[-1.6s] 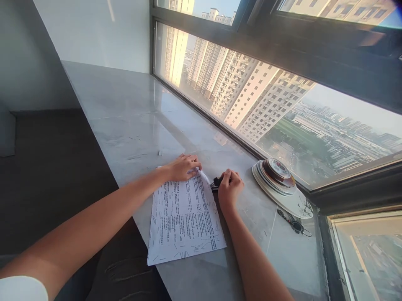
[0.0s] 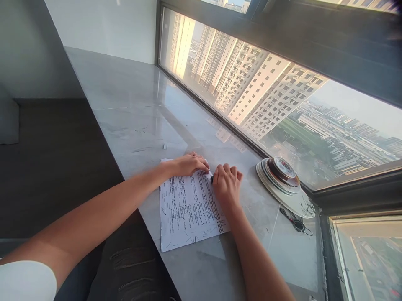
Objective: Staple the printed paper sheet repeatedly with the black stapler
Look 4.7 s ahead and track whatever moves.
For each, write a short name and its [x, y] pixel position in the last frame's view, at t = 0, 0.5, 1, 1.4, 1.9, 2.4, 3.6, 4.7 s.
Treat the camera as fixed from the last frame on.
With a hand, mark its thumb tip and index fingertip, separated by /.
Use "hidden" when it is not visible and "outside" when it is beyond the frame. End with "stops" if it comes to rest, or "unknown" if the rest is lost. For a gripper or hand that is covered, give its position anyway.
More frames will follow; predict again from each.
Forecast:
printed paper sheet: [190, 202] [190, 205] [197, 199] [210, 195] stops
black stapler: [224, 179] [229, 177] [232, 174] [241, 165] [229, 168] [228, 168] [232, 162] [218, 176]
left hand: [200, 167]/[209, 176] [201, 166]/[208, 175] [207, 178]/[216, 175] [223, 171]/[224, 172] [217, 140]/[220, 149] [218, 138]/[222, 151] [215, 141]/[221, 148] [221, 141]/[218, 143]
right hand: [216, 170]/[216, 177] [236, 165]/[233, 174] [233, 174]/[231, 170] [249, 167]/[248, 163] [237, 168]/[233, 163] [244, 168]/[238, 163] [236, 169]/[230, 162] [223, 182]/[222, 174]

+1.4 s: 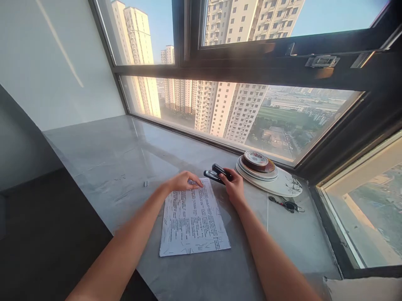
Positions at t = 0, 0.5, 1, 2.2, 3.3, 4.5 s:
black stapler: [218, 174] [208, 181] [209, 181] [208, 175] [199, 193] [199, 196]
small strip of staples: hidden hidden hidden hidden [187, 164] [214, 177]
left hand: [201, 187]/[204, 187] [187, 162]/[194, 168] [186, 161]/[196, 169] [187, 163]/[194, 167] [187, 163]/[188, 164] [153, 182]/[150, 177]
right hand: [221, 174]/[221, 170] [211, 179]/[209, 176] [219, 176]/[214, 174] [212, 180]/[203, 177] [201, 198]/[200, 190] [218, 180]/[213, 176]

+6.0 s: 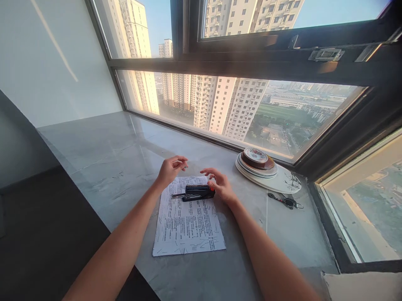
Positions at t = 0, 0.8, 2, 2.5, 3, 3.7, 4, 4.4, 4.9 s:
black stapler: [199, 192] [208, 178] [207, 179] [208, 179] [207, 179] [208, 179] [207, 180] [206, 181] [210, 179]
left hand: [188, 163]/[188, 161] [190, 169]/[189, 166] [193, 176]/[195, 173] [194, 181]/[197, 175] [193, 174]/[193, 171] [195, 179]/[195, 176] [195, 179]/[195, 177] [195, 182]/[195, 178] [194, 178]/[194, 174]

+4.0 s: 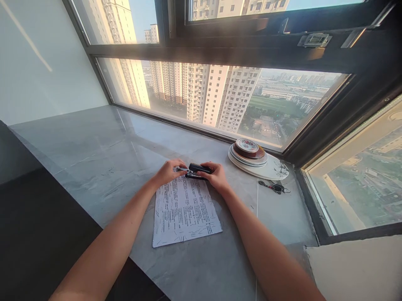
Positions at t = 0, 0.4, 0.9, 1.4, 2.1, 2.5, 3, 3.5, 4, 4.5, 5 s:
printed paper sheet: [183, 207] [183, 207] [183, 207] [183, 207] [183, 207] [196, 206] [176, 214] [178, 214] [176, 216] [192, 226] [183, 224]
black stapler: [199, 171] [198, 172] [202, 170] [200, 170] [178, 188] [147, 209] [147, 209] [147, 209] [147, 209] [147, 209] [166, 211]
small strip of staples: hidden hidden hidden hidden [204, 165] [205, 165] [186, 168] [165, 171] stops
left hand: [188, 172]/[188, 169] [189, 174]/[189, 171] [187, 170]/[187, 167] [186, 171]/[188, 167] [146, 145]/[153, 156] [139, 147]/[140, 162] [128, 149]/[131, 164] [129, 149]/[132, 163] [132, 148]/[134, 162] [138, 148]/[138, 162] [146, 149]/[142, 163]
right hand: [198, 172]/[199, 167] [197, 173]/[198, 168] [200, 170]/[201, 165] [201, 172]/[200, 167] [188, 191]/[187, 183] [206, 164]/[206, 167] [192, 179]/[184, 176] [174, 174]/[166, 172] [180, 184]/[176, 182] [185, 194]/[181, 194] [197, 212]/[186, 193]

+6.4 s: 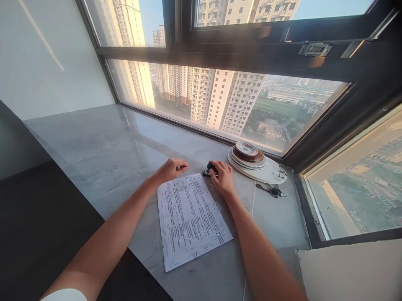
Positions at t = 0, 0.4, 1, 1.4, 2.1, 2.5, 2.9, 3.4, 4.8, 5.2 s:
printed paper sheet: [190, 218] [189, 219] [185, 221] [183, 223] [183, 224] [182, 225] [182, 226] [181, 226] [181, 224] [182, 222]
black stapler: [213, 171] [216, 176] [214, 177] [213, 177] [212, 176] [213, 176] [212, 175] [211, 174] [207, 179] [207, 179]
left hand: [188, 170]/[187, 169] [189, 183]/[190, 182] [191, 184]/[194, 183] [190, 184]/[203, 181] [188, 183]/[202, 187] [190, 183]/[203, 189] [190, 183]/[206, 187] [189, 184]/[204, 183] [187, 183]/[197, 183] [188, 183]/[197, 183]
right hand: [212, 169]/[209, 162] [208, 169]/[206, 170] [208, 169]/[205, 170] [208, 169]/[205, 170] [208, 168]/[205, 170] [208, 168]/[205, 170] [208, 168]/[205, 170] [207, 168]/[205, 170] [207, 172]/[206, 179] [206, 173]/[205, 180]

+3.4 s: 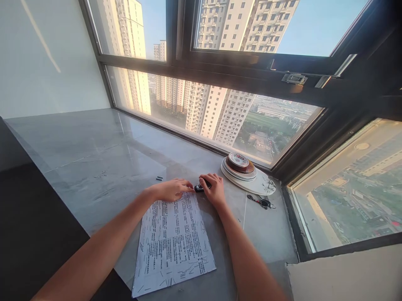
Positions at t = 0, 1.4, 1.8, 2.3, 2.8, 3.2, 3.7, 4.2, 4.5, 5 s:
black stapler: [205, 186] [204, 192] [203, 193] [203, 193] [204, 195] [203, 194] [203, 193] stops
left hand: [182, 194]/[197, 194] [180, 194]/[190, 194] [181, 194]/[190, 193] [182, 194]/[191, 195] [182, 194]/[192, 193] [182, 196]/[194, 201] [181, 196]/[194, 201] [180, 196]/[194, 201] [181, 197]/[193, 202] [181, 197]/[189, 202]
right hand: [201, 179]/[198, 180] [200, 183]/[199, 189] [200, 183]/[198, 190] [199, 184]/[199, 190] [199, 185]/[202, 195] [197, 186]/[200, 195] [196, 184]/[198, 193] [194, 184]/[197, 193] [194, 185]/[197, 194] [192, 187]/[194, 195]

